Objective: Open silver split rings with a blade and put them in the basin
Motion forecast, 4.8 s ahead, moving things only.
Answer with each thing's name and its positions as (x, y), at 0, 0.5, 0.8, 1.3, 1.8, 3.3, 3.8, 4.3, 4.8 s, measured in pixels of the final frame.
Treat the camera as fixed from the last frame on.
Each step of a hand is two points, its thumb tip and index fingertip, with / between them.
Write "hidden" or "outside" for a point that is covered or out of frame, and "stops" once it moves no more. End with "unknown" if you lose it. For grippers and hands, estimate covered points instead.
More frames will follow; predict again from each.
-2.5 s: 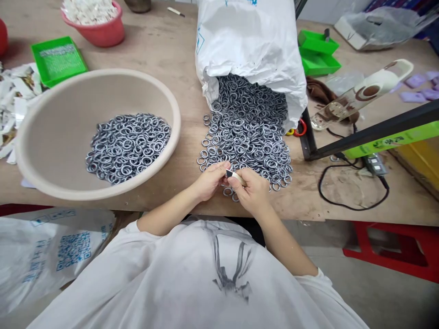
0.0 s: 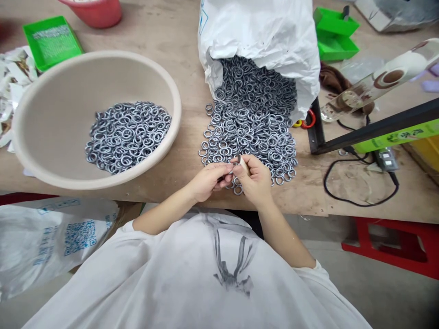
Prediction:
small blade with white handle: (244, 164) (233, 171) (240, 160) (218, 159) (239, 163) (239, 158) (223, 160) (238, 167) (229, 177)
handful of silver rings: (221, 179) (219, 175) (205, 174) (190, 168) (207, 166) (211, 182) (189, 171) (218, 182) (214, 183)
silver split ring: (234, 163) (227, 166) (213, 162) hidden hidden hidden hidden hidden hidden
silver split ring: hidden hidden hidden hidden (225, 165) (218, 173) hidden hidden hidden
left hand: (238, 167)/(226, 178) (232, 160)/(221, 175) (217, 162)/(212, 173) (200, 155)/(197, 157) (224, 159)/(223, 166) (224, 169)/(215, 182) (197, 155)/(199, 162) (235, 165)/(227, 177) (230, 168)/(220, 176)
right hand: (233, 166)/(233, 163) (229, 172)/(234, 180) (233, 158)/(237, 162) (217, 160)/(217, 161) (226, 163)/(227, 163) (231, 160)/(234, 166) (222, 161)/(220, 163) (228, 169)/(225, 165) (226, 180)/(225, 185)

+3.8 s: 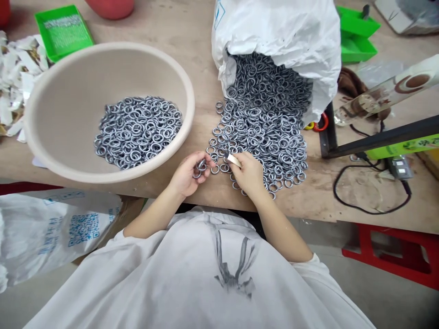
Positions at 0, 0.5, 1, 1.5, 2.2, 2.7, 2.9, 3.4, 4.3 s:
small blade with white handle: (232, 159) (250, 168) (240, 177) (240, 177) (217, 167) (215, 161) (216, 162) (228, 158) (231, 180)
handful of silver rings: (199, 169) (229, 182) (225, 183) (223, 185) (189, 171) (192, 177) (193, 181) (203, 171) (218, 187)
left hand: (208, 153)/(209, 160) (249, 165)/(238, 177) (243, 168)/(230, 176) (244, 174)/(229, 182) (198, 159)/(197, 160) (204, 162)/(200, 166) (202, 165)/(198, 169) (217, 169)/(215, 171) (233, 166)/(223, 177)
right hand: (231, 160)/(228, 162) (239, 168)/(235, 165) (238, 180)/(235, 185) (240, 174)/(238, 182) (212, 171)/(215, 165) (212, 166)/(215, 163) (214, 164)/(215, 159) (215, 163)/(218, 160) (226, 184)/(230, 188)

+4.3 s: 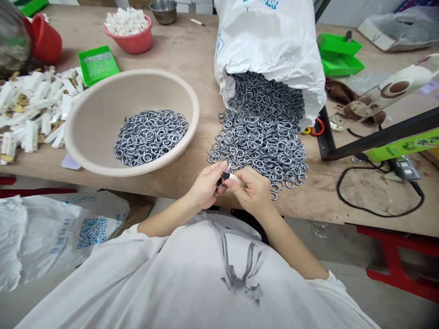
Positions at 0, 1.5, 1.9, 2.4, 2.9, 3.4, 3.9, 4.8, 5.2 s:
small blade with white handle: (231, 176) (239, 169) (237, 172) (232, 179) (228, 166) (224, 167) (240, 167) (234, 177) (231, 176)
handful of silver rings: (219, 182) (215, 185) (223, 189) (218, 185) (205, 186) (198, 177) (217, 178) (221, 184) (220, 183)
silver split ring: hidden (227, 175) (232, 172) (226, 172) (212, 178) hidden hidden hidden hidden
left hand: (232, 161)/(225, 174) (223, 166)/(223, 179) (236, 172)/(232, 179) (231, 168)/(223, 178) (216, 173)/(218, 179) (207, 164)/(203, 167) (228, 173)/(227, 179) (232, 167)/(223, 179) (232, 172)/(222, 182)
right hand: (227, 179)/(232, 185) (229, 167)/(226, 172) (230, 174)/(228, 172) (228, 181)/(227, 187) (225, 169)/(227, 165) (227, 168)/(227, 162) (231, 168)/(230, 177) (230, 179)/(232, 185) (229, 175)/(231, 184)

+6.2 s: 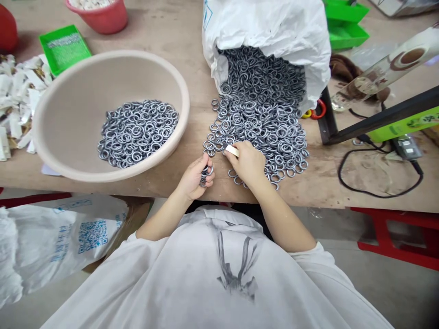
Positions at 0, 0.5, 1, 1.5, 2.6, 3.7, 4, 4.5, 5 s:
small blade with white handle: (231, 150) (236, 158) (246, 160) (233, 171) (231, 156) (254, 161) (247, 161) (236, 173) (238, 155)
handful of silver rings: (205, 175) (215, 170) (225, 179) (221, 182) (128, 141) hidden hidden hidden hidden
silver split ring: hidden hidden (231, 166) (228, 165) (138, 128) hidden hidden hidden hidden
small bunch of silver rings: hidden hidden hidden hidden hidden (237, 163) (234, 167) (229, 166) (216, 168)
left hand: (211, 152)/(210, 165) (227, 161)/(222, 166) (238, 164)/(229, 173) (234, 167)/(223, 174) (151, 129)/(140, 124) (237, 159)/(232, 171) (235, 158)/(228, 173) (233, 155)/(225, 171) (218, 160)/(220, 167)
right hand: (226, 152)/(231, 149) (225, 158)/(229, 164) (235, 161)/(232, 160) (229, 174)/(235, 182) (227, 160)/(231, 157) (243, 159)/(240, 167) (239, 162)/(238, 163) (229, 177)/(234, 185) (235, 158)/(239, 157)

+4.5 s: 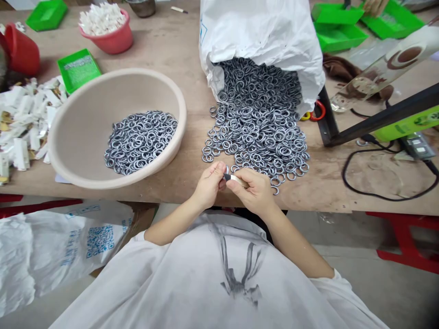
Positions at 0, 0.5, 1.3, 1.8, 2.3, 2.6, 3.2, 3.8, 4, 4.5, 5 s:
small blade with white handle: (233, 178) (238, 160) (241, 167) (233, 166) (231, 171) (230, 172) (245, 162) (234, 174) (231, 177) (239, 175) (244, 172)
small bunch of silver rings: (226, 171) (214, 173) (225, 169) (226, 175) (194, 175) (196, 178) (230, 173) (223, 174) (224, 173) (214, 177) (221, 177)
left hand: (228, 161)/(222, 176) (215, 166)/(218, 172) (228, 162)/(223, 175) (231, 172)/(223, 184) (200, 165)/(202, 163) (205, 163)/(203, 168) (233, 170)/(229, 180) (227, 166)/(221, 179) (228, 167)/(220, 179) (220, 172)/(216, 185) (219, 172)/(217, 178)
right hand: (226, 182)/(232, 190) (235, 163)/(238, 161) (232, 169)/(237, 176) (233, 166)/(238, 179) (228, 175)/(231, 171) (231, 176)/(232, 172) (232, 163)/(230, 163) (228, 175)/(230, 178) (225, 180)/(227, 183) (232, 178)/(235, 176) (228, 175)/(234, 175)

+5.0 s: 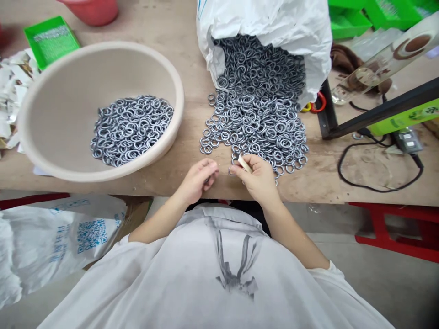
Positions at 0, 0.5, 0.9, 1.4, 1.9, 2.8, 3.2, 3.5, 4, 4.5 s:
small blade with white handle: (244, 164) (244, 160) (233, 174) (236, 156) (252, 164) (233, 177) (233, 160) (242, 159) (240, 165) (236, 167)
small bunch of silver rings: (221, 169) (227, 169) (226, 168) (201, 170) (225, 175) (224, 176) (200, 171) (208, 175) (226, 180) (224, 182)
left hand: (219, 164)/(216, 171) (232, 163)/(224, 176) (234, 166)/(223, 179) (211, 164)/(211, 157) (237, 164)/(233, 172) (233, 160)/(225, 176) (205, 155)/(201, 170) (216, 166)/(207, 165) (235, 166)/(227, 173) (232, 166)/(225, 175)
right hand: (228, 167)/(233, 167) (235, 163)/(235, 167) (233, 170)/(235, 177) (232, 161)/(234, 161) (239, 160)/(239, 166) (229, 175)/(238, 184) (233, 163)/(235, 161) (231, 157)/(232, 165) (232, 162)/(232, 166) (234, 168)/(231, 172)

